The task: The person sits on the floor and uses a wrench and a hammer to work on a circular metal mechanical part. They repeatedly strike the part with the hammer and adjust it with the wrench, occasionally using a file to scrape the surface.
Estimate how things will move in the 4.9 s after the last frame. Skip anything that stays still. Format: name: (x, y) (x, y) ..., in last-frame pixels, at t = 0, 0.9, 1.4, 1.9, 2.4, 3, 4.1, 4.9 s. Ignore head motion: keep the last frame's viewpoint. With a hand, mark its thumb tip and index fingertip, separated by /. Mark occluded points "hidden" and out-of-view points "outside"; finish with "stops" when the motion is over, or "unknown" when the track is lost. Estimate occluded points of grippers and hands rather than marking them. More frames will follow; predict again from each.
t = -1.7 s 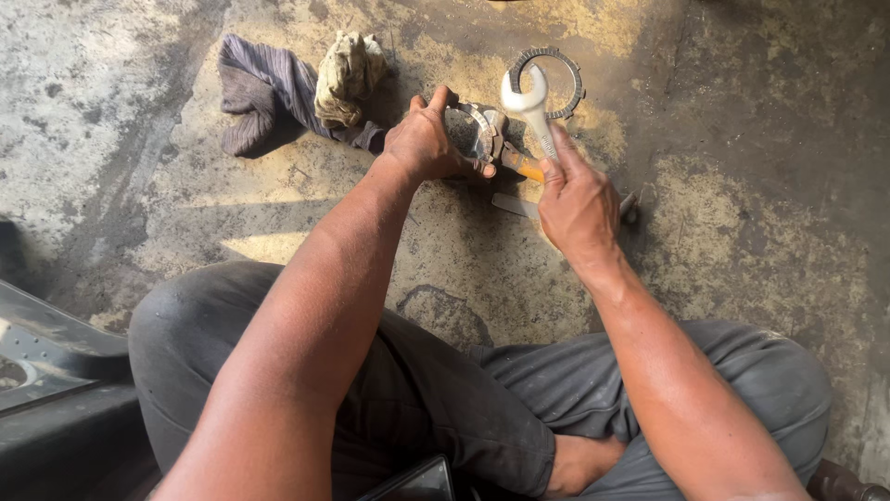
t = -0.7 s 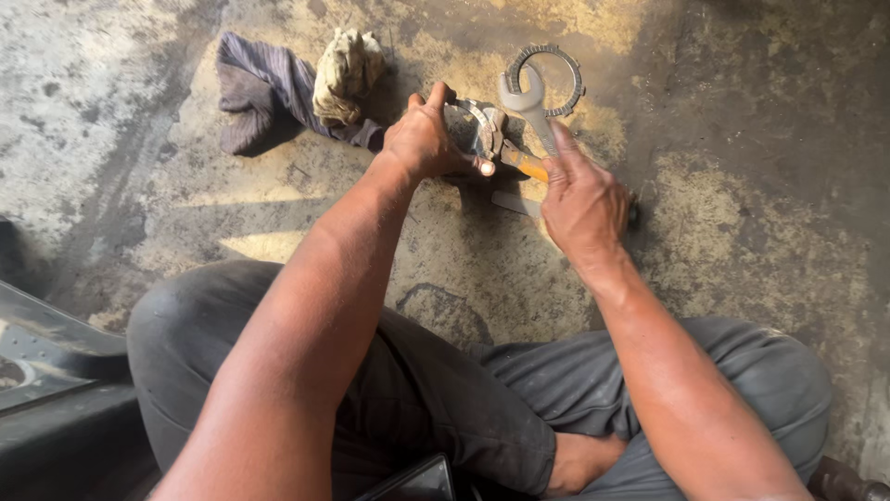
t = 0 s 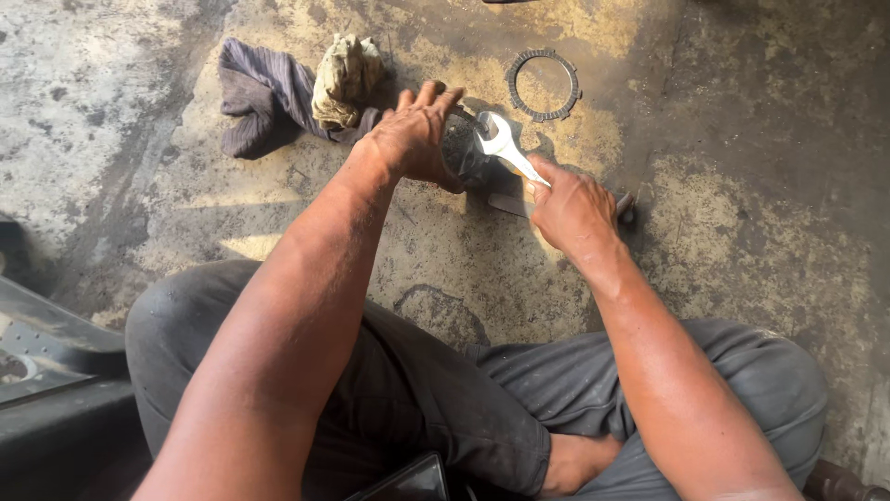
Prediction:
silver open-ended wrench: (534, 174) (517, 180) (517, 178) (524, 155) (557, 135) (543, 142) (520, 168) (524, 160)
left hand: (464, 197)/(459, 84) (476, 200)/(452, 104) (475, 199)/(452, 104) (474, 198)/(457, 107) (475, 193)/(464, 108) (479, 197)/(459, 104) (473, 196)/(452, 98) (463, 190)/(458, 87)
right hand: (535, 187)/(535, 158) (527, 200)/(528, 165) (526, 186)/(531, 152) (533, 181)/(536, 145) (555, 156)/(565, 118) (543, 165)/(555, 135) (530, 182)/(525, 153) (534, 169)/(535, 135)

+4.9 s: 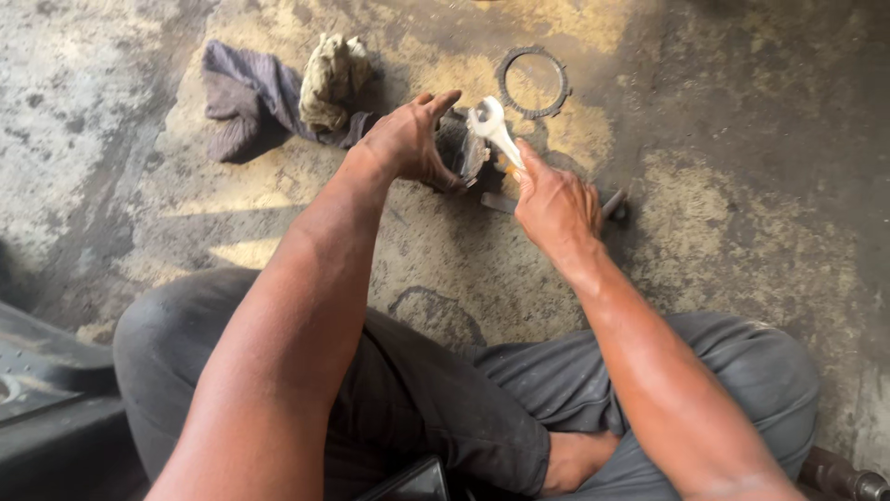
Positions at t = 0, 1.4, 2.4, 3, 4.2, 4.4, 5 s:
silver open-ended wrench: (517, 160) (522, 160) (571, 173) stops
flat metal scraping blade: (502, 203) (502, 203) (489, 220) (513, 150) (523, 122) (510, 102) (522, 124)
left hand: (456, 191)/(449, 87) (452, 202)/(442, 105) (461, 125)/(454, 115) (434, 90)/(456, 105) (473, 123)/(456, 112) (469, 123)/(442, 97) (465, 125)/(451, 111)
right hand: (527, 168)/(527, 134) (527, 169)/(529, 135) (501, 241)/(508, 221) (538, 155)/(532, 151) (505, 129)/(500, 132) (485, 129)/(482, 126) (486, 138)/(484, 147)

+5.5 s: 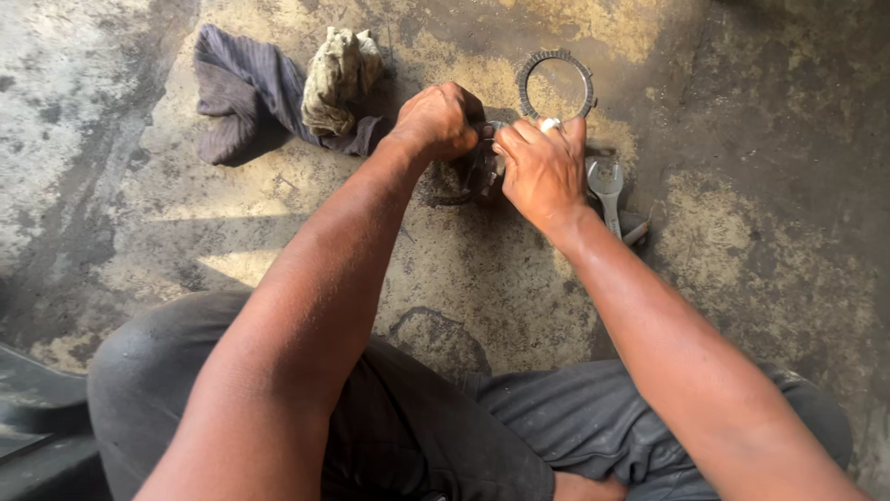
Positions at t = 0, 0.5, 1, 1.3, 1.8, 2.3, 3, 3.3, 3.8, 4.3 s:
flat metal scraping blade: (556, 146) (555, 158) (549, 142) (553, 148) (551, 154) (550, 160) (552, 158) (546, 160) (557, 174) (568, 153)
left hand: (478, 132)/(449, 109) (468, 133)/(449, 105) (474, 127)/(450, 108) (478, 132)/(457, 107) (483, 129)/(449, 100) (484, 129)/(461, 104) (471, 132)/(467, 117) (480, 136)/(471, 121) (483, 133)/(478, 119) (469, 131)/(465, 126)
right hand: (505, 149)/(503, 157) (502, 149)/(501, 160) (498, 155)/(497, 160) (506, 161)/(501, 164) (504, 159)/(506, 170) (503, 153)/(502, 163) (503, 154)/(510, 163) (502, 163)/(506, 169) (501, 161)/(504, 161) (555, 152)/(545, 134)

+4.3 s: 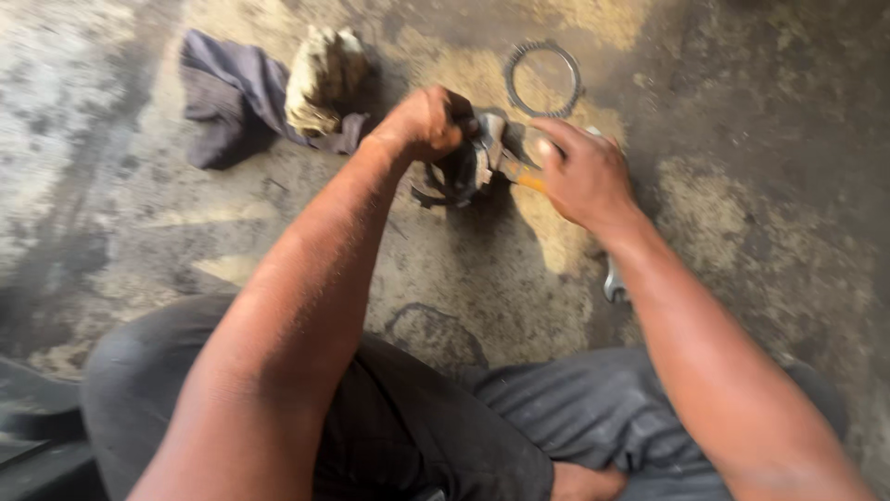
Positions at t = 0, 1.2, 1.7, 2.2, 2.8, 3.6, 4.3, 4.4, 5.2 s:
toothed metal clutch plates: (452, 163) (453, 161) (453, 160) (453, 159) (455, 103) (520, 154) (506, 155) (505, 154) (474, 170)
flat metal scraping blade: (556, 145) (547, 130) (548, 139) (550, 141) (574, 213) (600, 186) (580, 175) (578, 177) (539, 186)
left hand: (459, 127)/(455, 123) (459, 128)/(474, 116) (455, 128)/(463, 122) (448, 121)/(442, 108) (470, 92)/(467, 88) (477, 118)/(483, 108) (463, 153)/(467, 137) (465, 150)/(466, 137) (441, 143)/(436, 151)
right hand: (544, 144)/(533, 126) (500, 146)/(496, 149) (505, 152)/(498, 158) (500, 149)/(488, 148) (555, 213)/(554, 196) (558, 153)/(557, 154) (550, 137)/(540, 139) (548, 139)/(538, 141) (516, 199)/(540, 167)

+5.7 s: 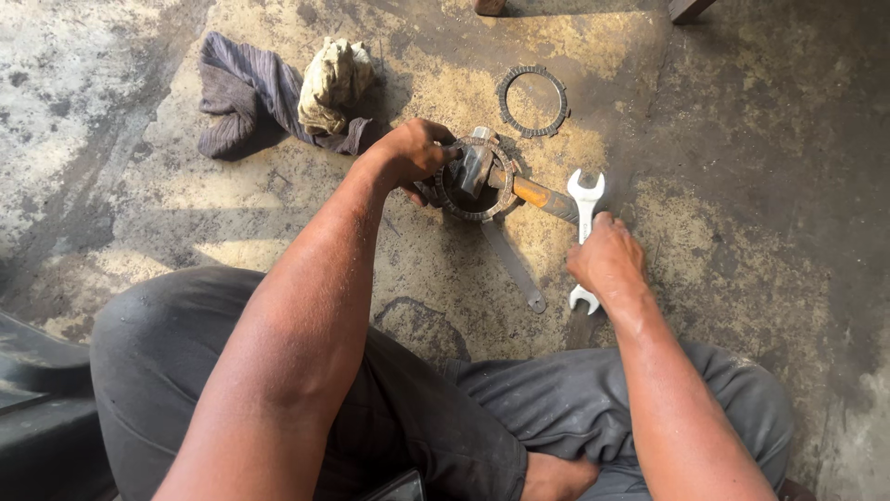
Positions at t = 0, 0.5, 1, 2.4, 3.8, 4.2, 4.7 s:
silver open-ended wrench: (585, 239) (534, 191) (529, 158) (512, 182) (520, 178) (524, 201) (508, 176)
left hand: (453, 151)/(449, 143) (463, 153)/(453, 146) (462, 154)/(457, 154) (460, 159)/(456, 152) (456, 167)/(456, 179) (462, 158)/(457, 173) (461, 159)/(457, 166)
right hand: (577, 243)/(602, 227) (536, 198)/(541, 168) (527, 185)/(538, 149) (523, 186)/(526, 150) (516, 166)/(525, 128) (528, 206)/(528, 169) (510, 185)/(522, 140)

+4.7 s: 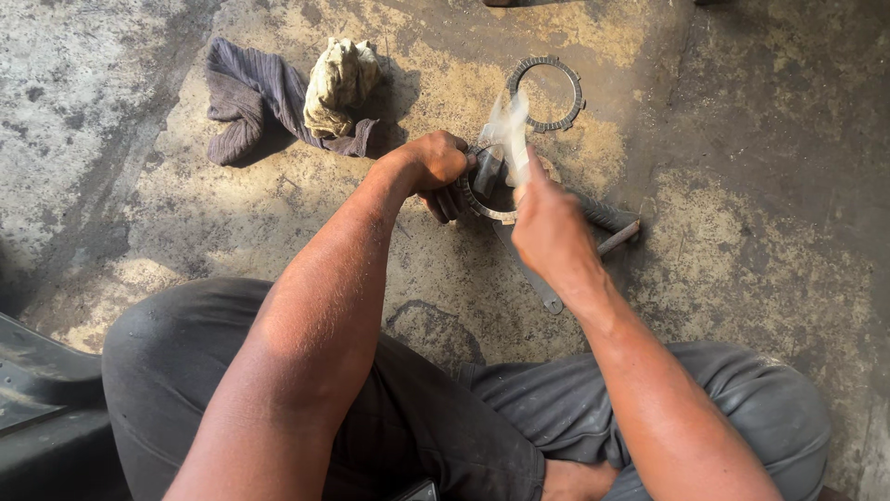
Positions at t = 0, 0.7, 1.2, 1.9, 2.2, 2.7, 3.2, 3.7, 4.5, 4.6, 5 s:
silver open-ended wrench: (521, 174) (530, 173) (527, 180) (530, 180) (527, 179) (602, 181) (640, 195) stops
toothed metal clutch plates: (496, 181) (498, 184) (498, 183) (497, 182) (496, 184) (503, 178) (490, 178) (454, 155) (461, 160) stops
flat metal scraping blade: (531, 271) (531, 271) (531, 271) (531, 271) (531, 271) (531, 271) (511, 249) (556, 207) (546, 156) (544, 151) (543, 143)
left hand: (472, 157)/(469, 164) (468, 157)/(463, 168) (463, 160)/(459, 168) (463, 158)/(458, 175) (462, 169)/(458, 181) (473, 154)/(463, 156) (450, 167)/(447, 157) (458, 111)/(457, 104) (494, 126)/(476, 115) (492, 122)/(475, 109) (495, 125)/(477, 116)
right hand: (523, 184)/(535, 136) (533, 181)/(544, 141) (533, 177)/(539, 136) (539, 178)/(545, 143) (543, 184)/(546, 145) (587, 191)/(605, 160) (512, 276)/(532, 249) (556, 200)/(552, 204) (501, 153)/(513, 158) (499, 142)/(508, 147) (508, 145)/(512, 152)

